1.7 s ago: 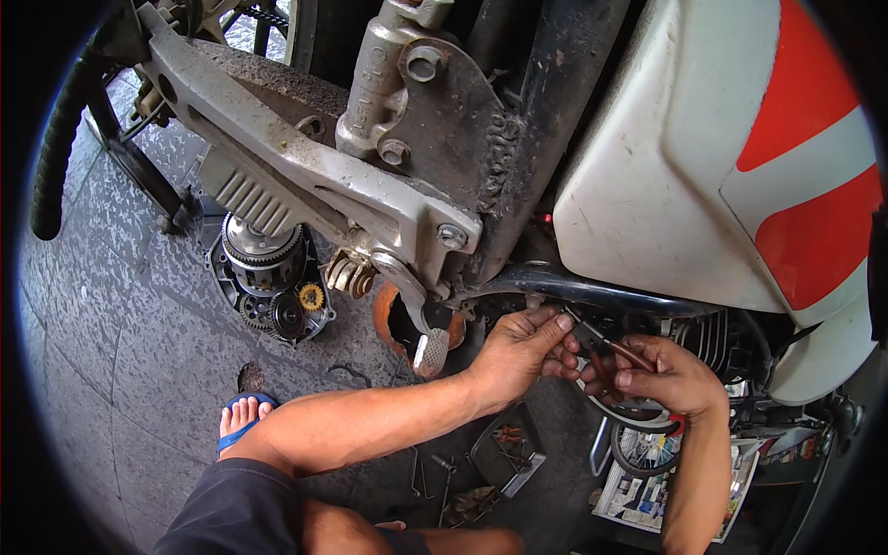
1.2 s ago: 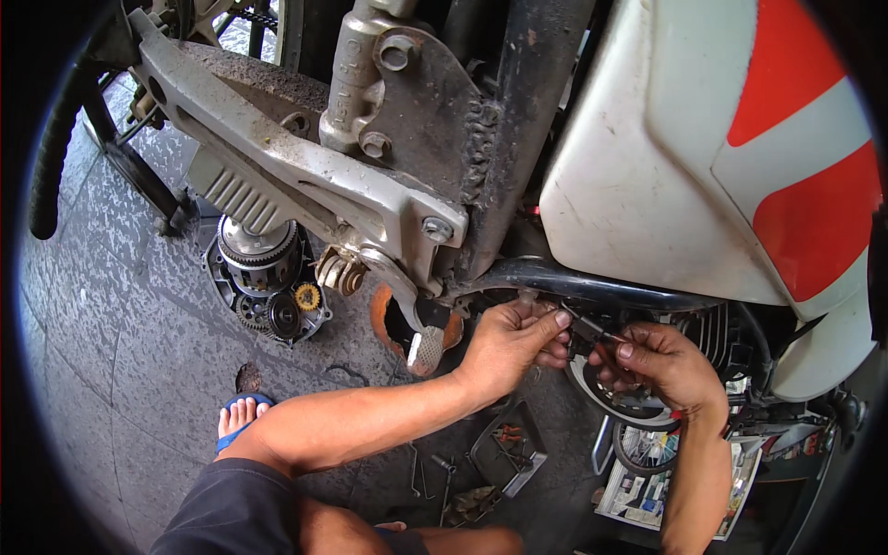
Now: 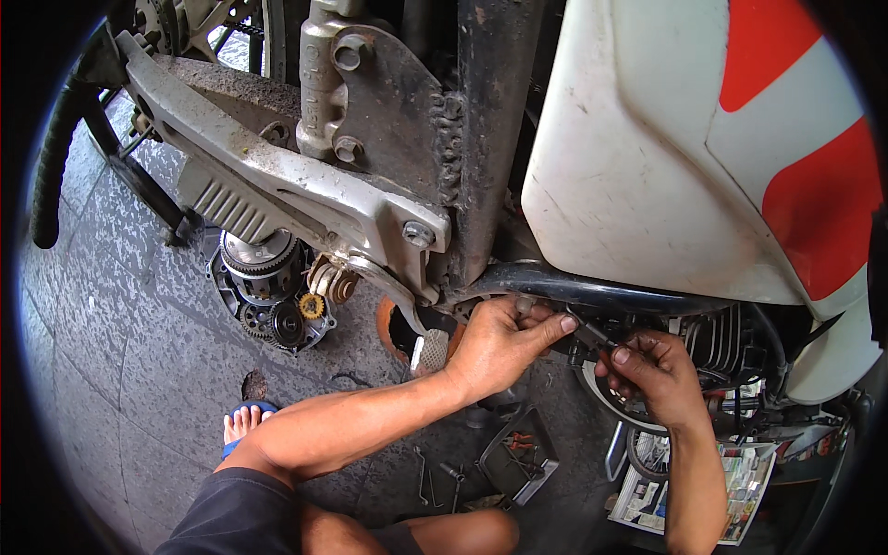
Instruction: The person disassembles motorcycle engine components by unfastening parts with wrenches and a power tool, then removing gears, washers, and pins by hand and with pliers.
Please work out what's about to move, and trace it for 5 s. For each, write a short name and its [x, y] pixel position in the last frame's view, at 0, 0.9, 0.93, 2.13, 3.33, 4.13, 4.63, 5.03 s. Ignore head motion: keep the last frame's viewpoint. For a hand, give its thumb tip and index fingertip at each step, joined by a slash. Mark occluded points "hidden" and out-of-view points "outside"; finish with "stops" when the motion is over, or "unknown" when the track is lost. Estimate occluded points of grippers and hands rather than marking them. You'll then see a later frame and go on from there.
red-handled circlip pliers: [602, 341] [598, 344] [598, 344] [577, 401] [425, 462] stops
dark steel gear: hidden hidden hidden hidden [566, 287] [565, 290] [536, 338] [525, 361]
left hand: [569, 318]/[558, 329] [568, 318]/[560, 324] [568, 317]/[560, 324] [520, 273]/[540, 295] [533, 276]/[541, 276] [531, 279]/[541, 283] [520, 306]/[544, 308] [511, 323]/[534, 323]
right hand: [614, 353]/[608, 360] [608, 356]/[610, 376] [607, 355]/[610, 376] [576, 422]/[586, 444] [573, 341]/[602, 324] [571, 306]/[589, 302] [538, 362]/[558, 362] [528, 382]/[550, 371]

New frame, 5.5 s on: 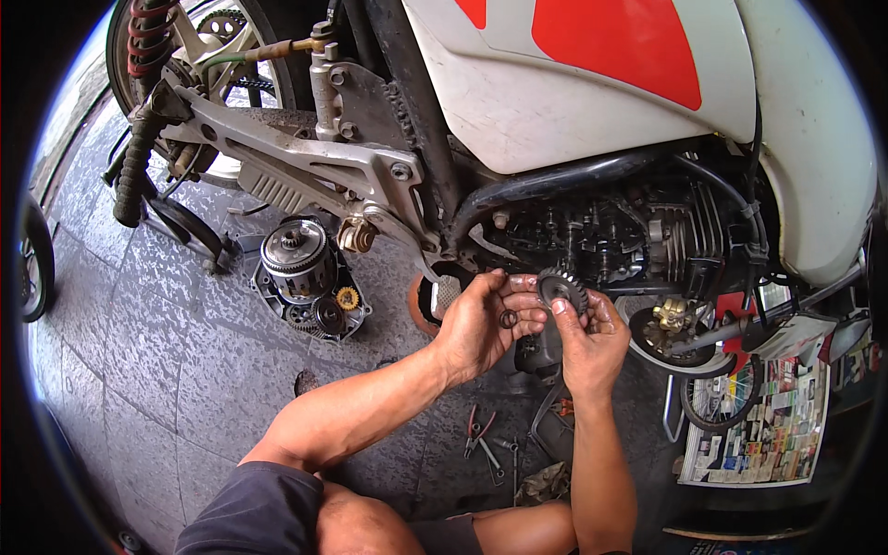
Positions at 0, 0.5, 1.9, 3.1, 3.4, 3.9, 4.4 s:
dark steel gear: [562, 291] [578, 295] [564, 313] [515, 304] [514, 305] [520, 299] [529, 331]
left hand: [501, 273]/[535, 283] [518, 326]/[541, 291] [524, 263]/[537, 265] [501, 284]/[511, 286] [499, 283]/[510, 292] [504, 283]/[517, 290] [505, 313]/[522, 314]
right hand: [557, 304]/[566, 294] [576, 305]/[585, 303] [573, 327]/[582, 313] [541, 229]/[567, 223] [546, 224]/[567, 223] [558, 278]/[566, 266] [550, 335]/[545, 333]

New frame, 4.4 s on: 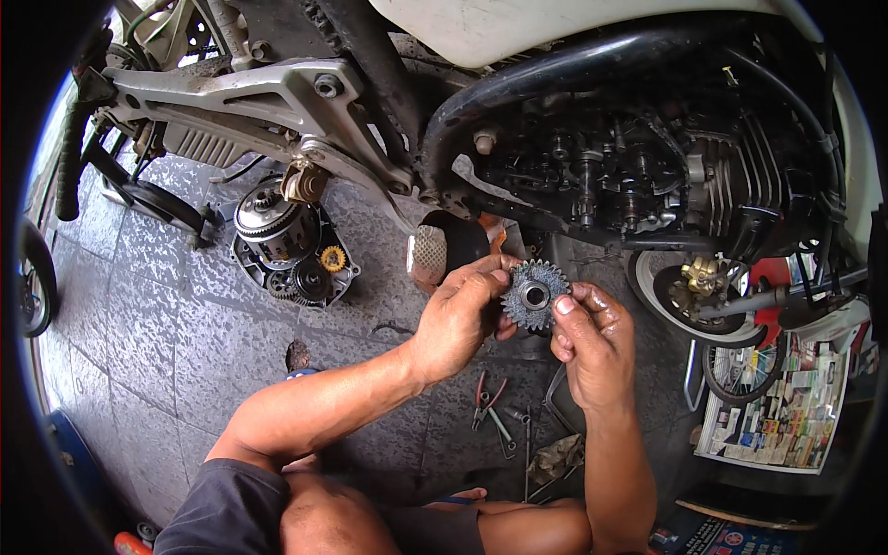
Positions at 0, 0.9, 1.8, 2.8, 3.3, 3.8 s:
dark steel gear: [536, 294] [336, 251] [328, 251] stops
left hand: [504, 271]/[528, 272] [277, 311]/[324, 310] [373, 346]/[394, 353] [553, 231]/[556, 255] [505, 235]/[510, 225] [471, 238]/[474, 226]
right hand: [563, 300]/[557, 296] [338, 261]/[345, 252] [497, 330]/[499, 332] [567, 327]/[571, 327] [522, 276]/[519, 278] [504, 237]/[508, 239]

